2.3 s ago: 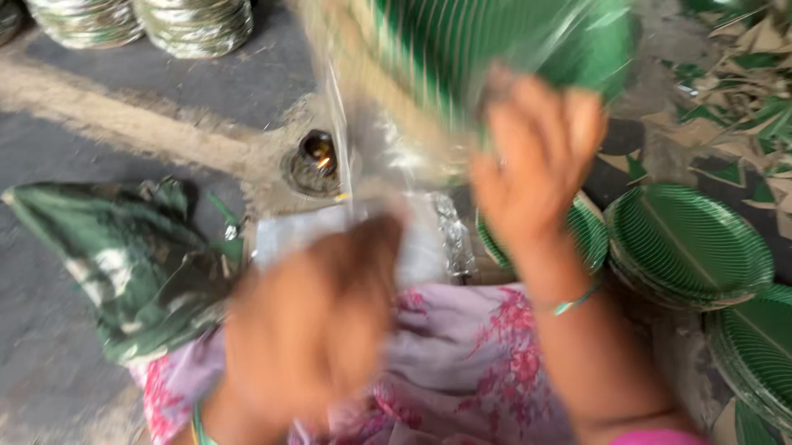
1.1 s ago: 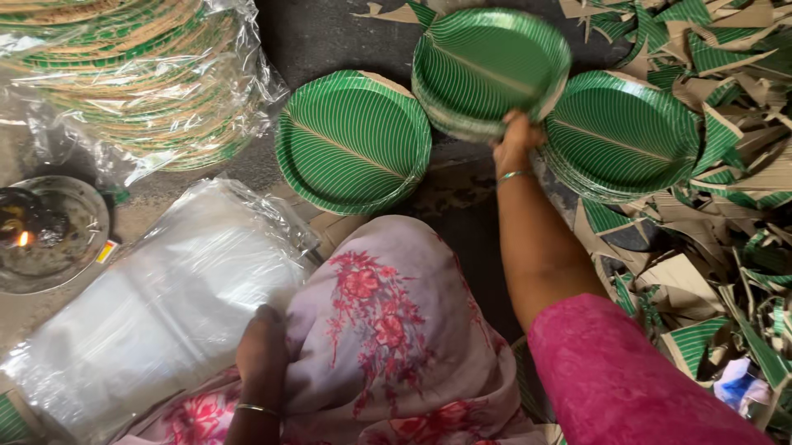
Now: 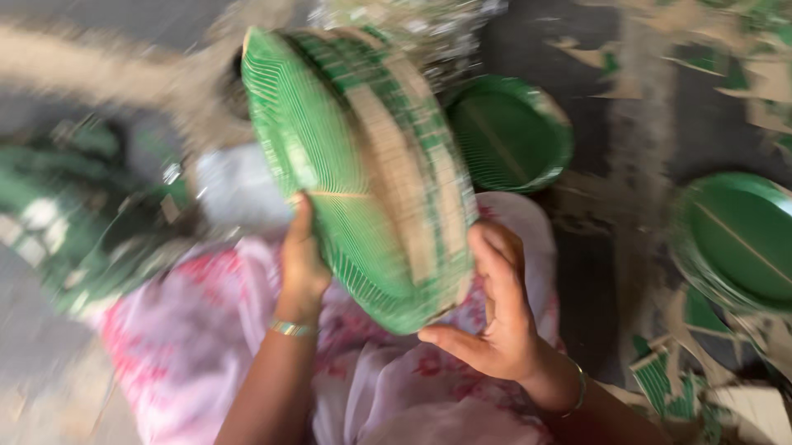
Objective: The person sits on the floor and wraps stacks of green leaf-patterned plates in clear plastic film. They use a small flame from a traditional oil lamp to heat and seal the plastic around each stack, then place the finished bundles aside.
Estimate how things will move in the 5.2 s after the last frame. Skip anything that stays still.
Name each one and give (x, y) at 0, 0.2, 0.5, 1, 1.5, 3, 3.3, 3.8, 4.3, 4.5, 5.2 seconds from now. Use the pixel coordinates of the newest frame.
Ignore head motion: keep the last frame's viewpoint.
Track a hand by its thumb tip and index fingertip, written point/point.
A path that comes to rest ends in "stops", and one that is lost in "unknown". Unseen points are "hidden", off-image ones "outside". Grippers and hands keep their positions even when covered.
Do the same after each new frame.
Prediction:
stack of green leaf-patterned plates: (359, 179) (247, 263) (232, 266) (252, 251) (298, 225) (578, 300) (574, 295) (563, 291) (556, 296) stops
clear plastic bag: hidden hidden hidden hidden hidden hidden hidden (359, 140) (487, 232) (497, 245) (436, 226)
left hand: (313, 206)/(335, 192) (288, 239)/(314, 216) (272, 246)/(298, 219) (284, 244)/(310, 218) (304, 239)/(328, 213) (398, 216)/(393, 215) (397, 224)/(395, 220) (359, 164)/(358, 168) (548, 349)/(555, 317) (546, 330)/(536, 301) (225, 225)/(215, 217)
right hand: (429, 330)/(486, 227) (374, 378)/(397, 253) (333, 381)/(337, 262) (341, 348)/(350, 256) (345, 351)/(371, 240) (661, 321)/(661, 266) (643, 285)/(660, 256) (643, 281)/(706, 242) (572, 285)/(572, 303) (553, 317)/(563, 315) (698, 242)/(694, 244)

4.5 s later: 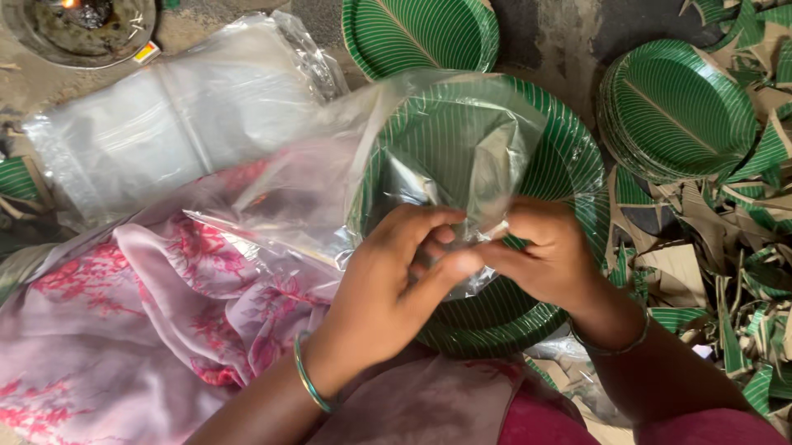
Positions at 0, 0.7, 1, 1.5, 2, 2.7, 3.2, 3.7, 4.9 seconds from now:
stack of green leaf-patterned plates: (480, 213) (480, 213) (480, 213) (480, 213) (480, 213) (480, 213) (480, 213) (494, 244) (276, 153)
clear plastic bag: (402, 179) (330, 169) (435, 174) (441, 188) (404, 191) (459, 106) (499, 91) (476, 168) (284, 143)
left hand: (464, 273)/(452, 238) (39, 223)/(28, 214) (113, 236)/(90, 224) (386, 341)/(383, 284) (139, 142)/(182, 186) (200, 174)/(147, 191) (398, 157)/(376, 114) (373, 334)/(356, 306) (70, 138)/(66, 92)
right hand: (477, 248)/(488, 242) (618, 131)/(615, 134) (654, 129)/(641, 138) (508, 244)/(537, 225) (617, 144)/(655, 195) (711, 120)/(701, 154) (606, 126)/(601, 138) (613, 232)/(583, 201) (468, 98)/(479, 66)

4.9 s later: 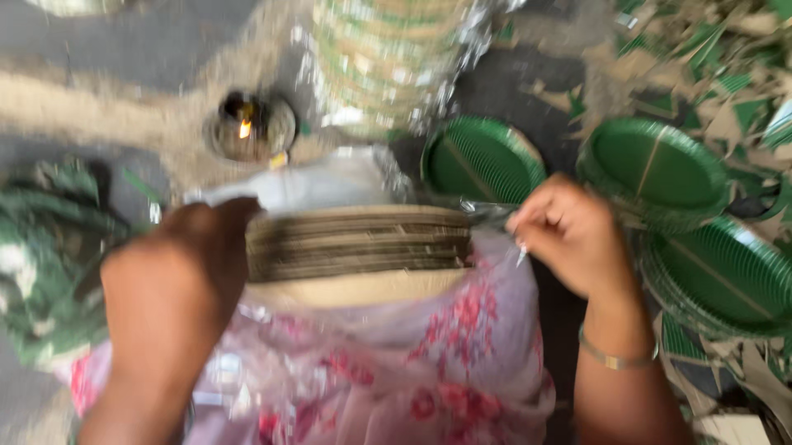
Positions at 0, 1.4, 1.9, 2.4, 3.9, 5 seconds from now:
stack of green leaf-patterned plates: (652, 173) (643, 169) (646, 171) (564, 236) (495, 355) (495, 355)
clear plastic bag: hidden hidden hidden hidden (485, 289) (451, 306)
right hand: (507, 234)/(518, 212) (615, 170)/(633, 187) (645, 216)/(633, 209) (616, 298)/(610, 284) (644, 276)/(640, 270) (524, 411)/(528, 409)

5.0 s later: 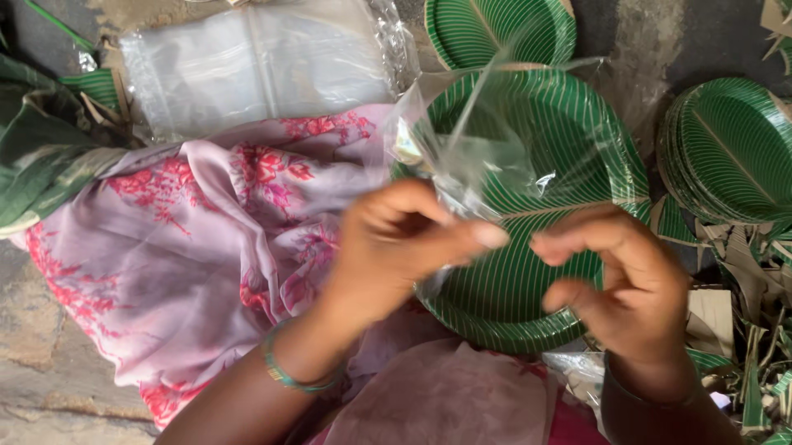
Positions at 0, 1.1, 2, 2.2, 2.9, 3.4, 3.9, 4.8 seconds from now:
stack of green leaf-patterned plates: (520, 208) (520, 208) (508, 228) (501, 219) (204, 92) (243, 71) (247, 81) (227, 93)
clear plastic bag: (476, 148) (541, 121) (514, 138) (494, 152) (195, 74) (248, 81) (252, 89) (227, 94)
left hand: (479, 230)/(462, 234) (297, 177)/(252, 155) (390, 223)/(374, 214) (381, 281)/(369, 257) outside (177, 205)/(154, 210) (210, 149)/(225, 161) (152, 172)/(143, 169)
right hand: (545, 268)/(547, 268) (790, 147)/(744, 146) (633, 216)/(617, 206) (625, 212)/(621, 193) outside (402, 89)/(407, 76) (334, 117)/(347, 132) (341, 17)/(321, 7)

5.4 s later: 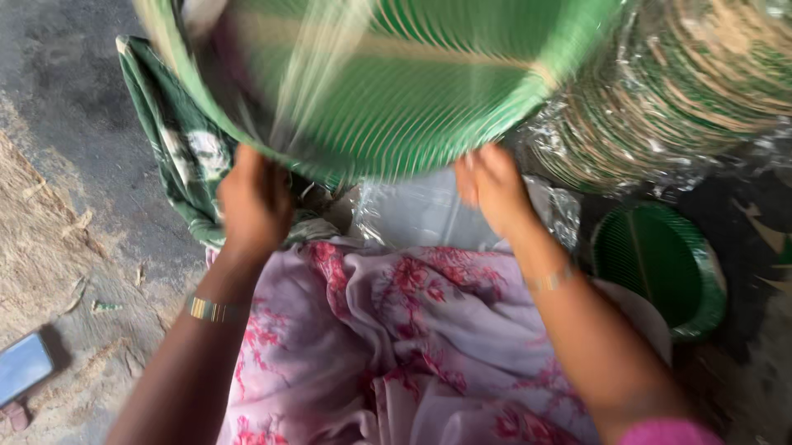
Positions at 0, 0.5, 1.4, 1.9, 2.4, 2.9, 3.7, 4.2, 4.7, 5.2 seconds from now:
stack of green leaf-patterned plates: (384, 62) (418, 218) (410, 205) (458, 240) (440, 239) (420, 230) (468, 216) (429, 206) (412, 200) (397, 210)
clear plastic bag: (384, 62) (419, 214) (410, 203) (458, 239) (440, 241) (420, 230) (467, 216) (429, 206) (412, 200) (393, 211)
left hand: (281, 143)/(274, 141) (355, 155)/(355, 150) (355, 145)/(347, 149) (399, 213)/(416, 195) (416, 220)/(426, 204) (429, 212)/(437, 196) (399, 196)/(395, 149) (386, 220)/(353, 201) (363, 202)/(336, 197) (390, 286)/(381, 246)
right hand: (474, 146)/(469, 156) (482, 154)/(482, 154) (459, 142)/(471, 136) (487, 152)/(483, 152) (481, 158)/(489, 146) (487, 145)/(493, 144) (518, 147)/(514, 142) (490, 140)/(488, 142) (478, 143)/(480, 148) (507, 224)/(495, 194)

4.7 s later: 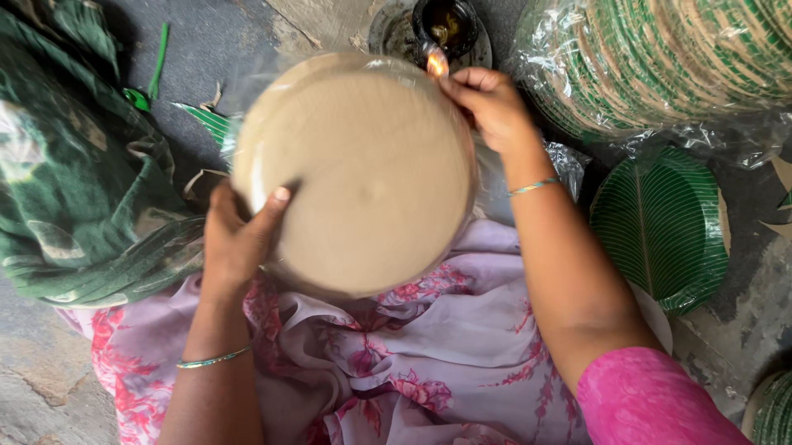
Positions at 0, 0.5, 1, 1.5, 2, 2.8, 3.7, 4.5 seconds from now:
stack of green leaf-patterned plates: (354, 176) (322, 238) (361, 198) (358, 287) (298, 36) (375, 179) (403, 254) (371, 182)
clear plastic bag: (354, 176) (316, 241) (361, 198) (358, 287) (298, 36) (375, 179) (403, 246) (371, 182)
left hand: (284, 191)/(248, 177) (330, 316)/(307, 278) (284, 278)/(271, 248) (215, 333)/(219, 313) (28, 144)/(41, 148) (265, 95)/(260, 107) (378, 126)/(367, 127) (294, 188)/(263, 182)
right hand: (443, 80)/(445, 86) (484, 231)/(467, 176) (441, 268)/(442, 273) (539, 282)/(538, 267) (480, 145)/(467, 144) (451, 84)/(470, 83) (403, 157)/(403, 140) (445, 81)/(441, 85)

